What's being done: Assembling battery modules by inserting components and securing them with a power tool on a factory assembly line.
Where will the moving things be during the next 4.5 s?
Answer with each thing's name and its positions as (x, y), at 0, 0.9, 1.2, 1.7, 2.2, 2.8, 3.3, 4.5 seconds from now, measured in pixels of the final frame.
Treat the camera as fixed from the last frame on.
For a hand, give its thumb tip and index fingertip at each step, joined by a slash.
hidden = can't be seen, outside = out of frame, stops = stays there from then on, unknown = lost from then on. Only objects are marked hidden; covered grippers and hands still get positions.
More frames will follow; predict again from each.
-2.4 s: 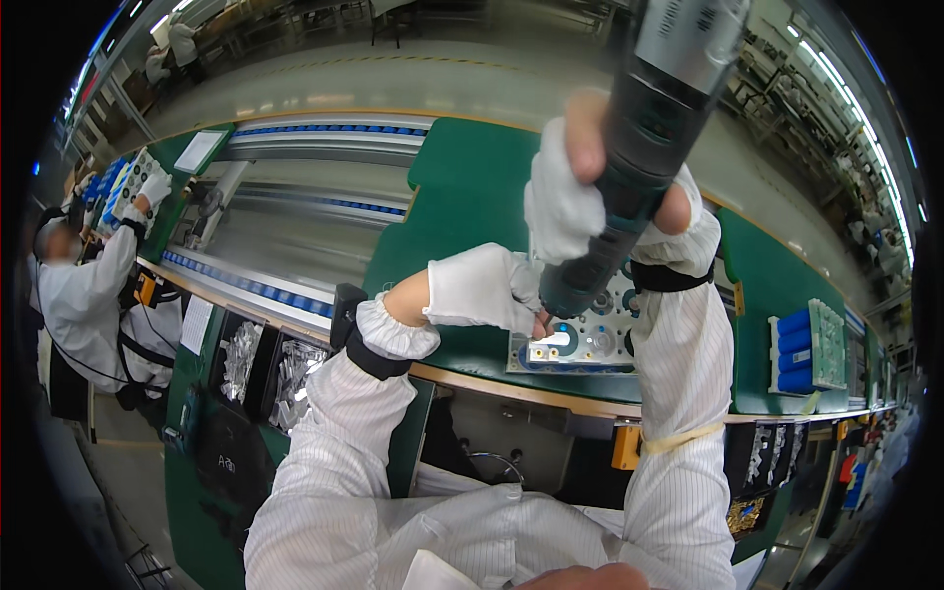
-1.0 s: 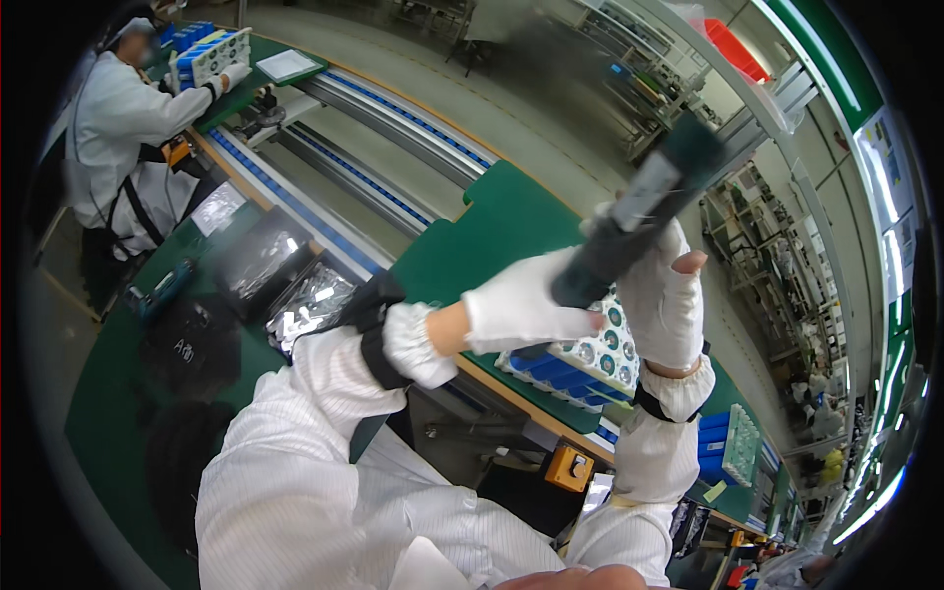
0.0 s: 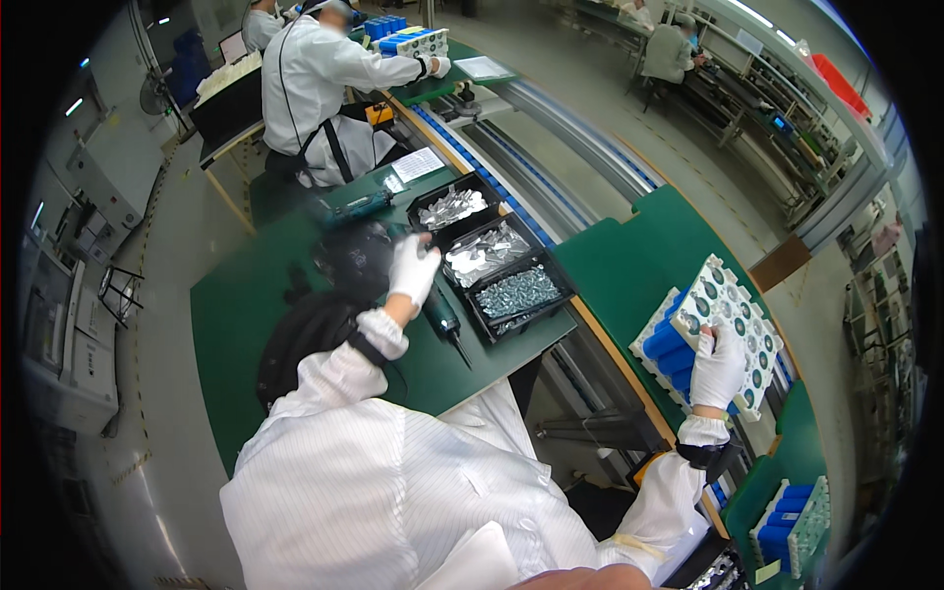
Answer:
bunch of silver metal connector strips: hidden (430, 201) (434, 199) (617, 357) (594, 399) (606, 409) (699, 388) (712, 262)
left hand: (439, 252)/(428, 239) (432, 203)/(428, 198) (437, 197)/(434, 194) (608, 354)/(614, 358) (598, 393)/(600, 410) (613, 403)/(621, 415) (707, 385)/(708, 388) (715, 258)/(714, 263)
right hand: (706, 331)/(712, 334) (706, 330)/(712, 333) (703, 330)/(710, 333) (621, 358)/(629, 333) (608, 392)/(593, 384) (587, 427)/(616, 407) (684, 435)/(703, 427) (736, 269)/(733, 274)

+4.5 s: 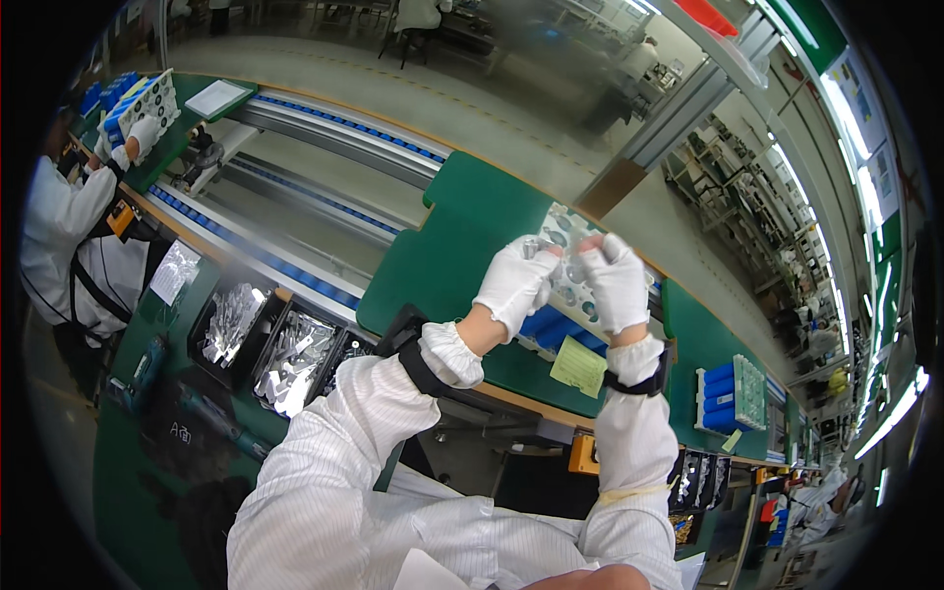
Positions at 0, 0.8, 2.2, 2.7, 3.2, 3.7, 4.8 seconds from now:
bunch of silver metal connector strips: (552, 254) (529, 234) (546, 252) (552, 257) (557, 258) (536, 238) (556, 255)
left hand: (554, 249)/(554, 254) (539, 239)/(547, 237) (564, 264)/(563, 264) (568, 261)/(570, 265) (560, 263)/(574, 266) (546, 249)/(554, 236) (567, 260)/(567, 268)
right hand: (581, 247)/(579, 251) (601, 239)/(604, 237) (608, 234)/(605, 231) (600, 256)/(603, 257) (605, 251)/(610, 248) (599, 258)/(602, 253) (606, 262)/(602, 250)

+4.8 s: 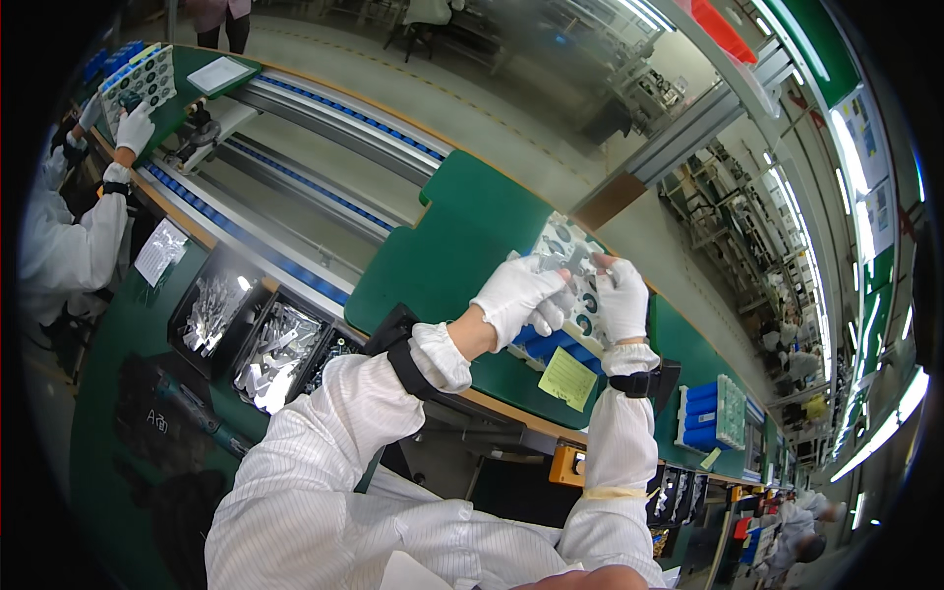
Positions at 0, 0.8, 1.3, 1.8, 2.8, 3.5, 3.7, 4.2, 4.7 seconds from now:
bunch of silver metal connector strips: (555, 265) (548, 256) (548, 255) (544, 288) (544, 323) (526, 316) (532, 322) (555, 326) (562, 350)
left hand: (565, 272)/(565, 279) (555, 267)/(568, 270) (548, 258)/(557, 262) (551, 299)/(557, 287) (544, 326)/(552, 321) (531, 333)/(534, 316) (540, 336)/(541, 322) (559, 333)/(560, 333) (565, 354)/(574, 348)
right hand: (602, 275)/(599, 263) (600, 284)/(601, 284) (595, 292)/(594, 285) (584, 287)/(581, 285) (582, 307)/(580, 300) (565, 304)/(562, 300) (571, 314)/(569, 307) (601, 311)/(594, 306) (604, 298)/(602, 294)

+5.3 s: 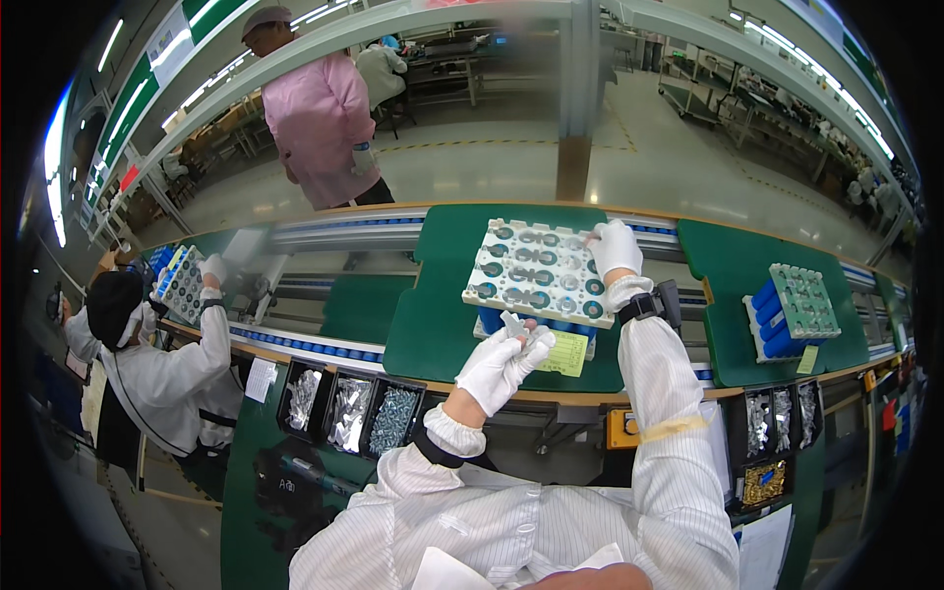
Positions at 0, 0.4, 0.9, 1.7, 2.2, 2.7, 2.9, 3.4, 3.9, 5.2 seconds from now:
bunch of silver metal connector strips: (515, 323) (523, 325) (533, 329) (527, 328) (536, 331) (541, 345) (542, 340) (541, 338) (545, 342) (527, 352)
left hand: (520, 339)/(532, 323) (528, 336)/(535, 328) (539, 342)/(545, 336) (535, 341)/(541, 328) (540, 339)/(546, 337) (543, 356)/(555, 340) (546, 354)/(557, 339) (546, 348)/(553, 341) (544, 344)/(555, 340) (525, 359)/(536, 345)
right hand: (592, 240)/(595, 239) (586, 241)/(587, 238) (548, 324)/(544, 319) (589, 257)/(589, 252) (554, 336)/(550, 328) (591, 276)/(595, 273) (585, 275)/(589, 277) (571, 295)/(573, 287) (585, 304)/(584, 296) (618, 298)/(619, 297)

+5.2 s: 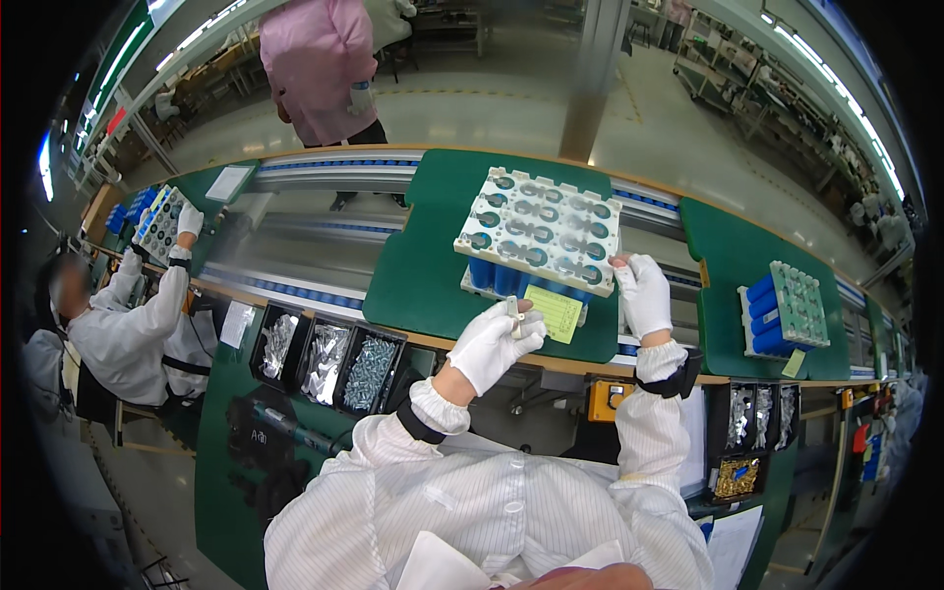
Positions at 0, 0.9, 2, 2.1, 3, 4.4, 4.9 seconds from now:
bunch of silver metal connector strips: (516, 311) (302, 340) hidden hidden hidden hidden hidden
left hand: (514, 318)/(527, 305) (310, 355)/(302, 337) (356, 244)/(363, 248) (355, 245)/(362, 250) (350, 252)/(358, 257) stops
right hand: (617, 265)/(618, 265) (620, 400)/(622, 405) (506, 358)/(514, 362) (497, 357)/(505, 363) (485, 355)/(492, 358) (480, 355)/(488, 360) unknown

